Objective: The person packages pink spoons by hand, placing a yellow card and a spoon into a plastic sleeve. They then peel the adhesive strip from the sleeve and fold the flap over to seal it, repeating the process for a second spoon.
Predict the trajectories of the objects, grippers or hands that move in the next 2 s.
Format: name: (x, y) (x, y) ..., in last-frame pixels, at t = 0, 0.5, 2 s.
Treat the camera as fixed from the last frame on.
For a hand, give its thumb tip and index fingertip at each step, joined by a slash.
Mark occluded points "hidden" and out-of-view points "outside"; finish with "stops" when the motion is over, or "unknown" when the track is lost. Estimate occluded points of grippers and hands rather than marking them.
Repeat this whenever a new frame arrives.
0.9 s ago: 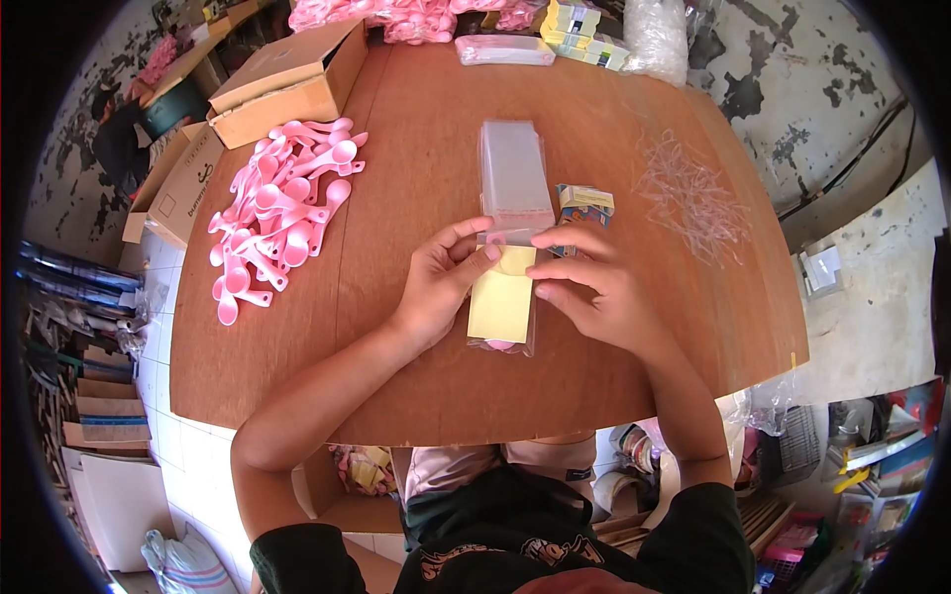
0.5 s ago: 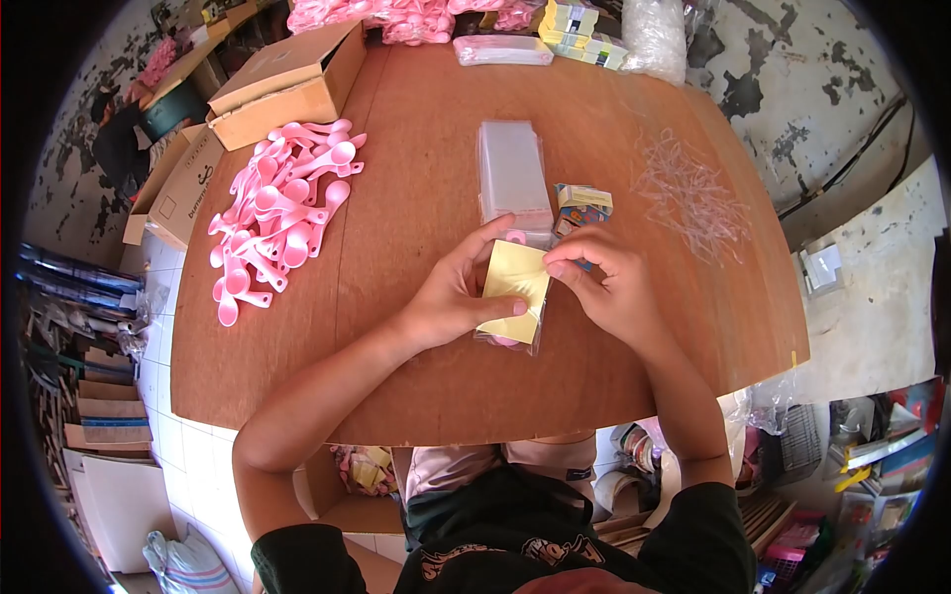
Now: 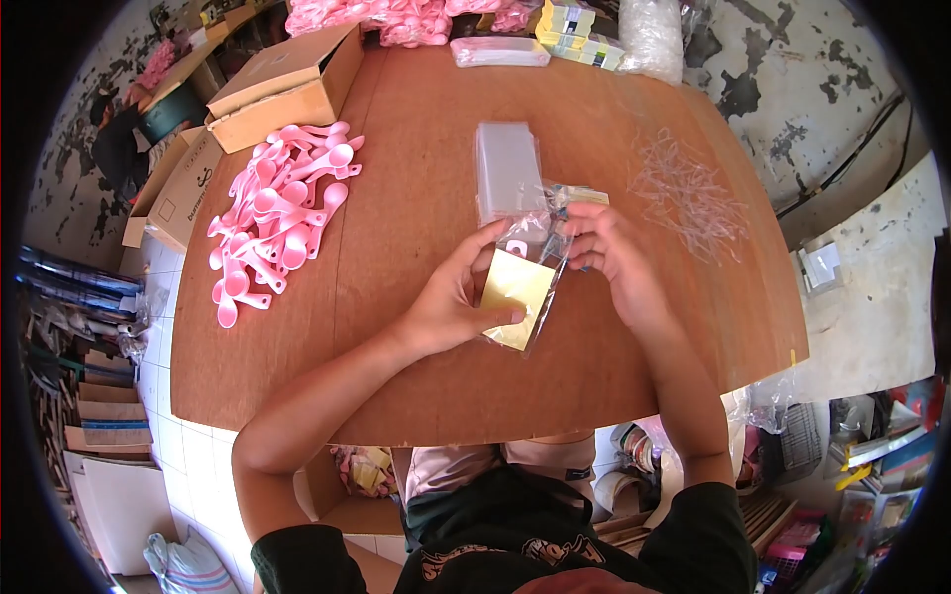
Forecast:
clear plastic sleeve with yellow card and pink spoon: (520, 288) (515, 309) (517, 314)
left hand: (523, 317)/(513, 222) (499, 270)/(515, 266) (489, 267)/(510, 265)
right hand: (597, 217)/(571, 221) (542, 269)/(537, 261) (550, 265)/(541, 265)

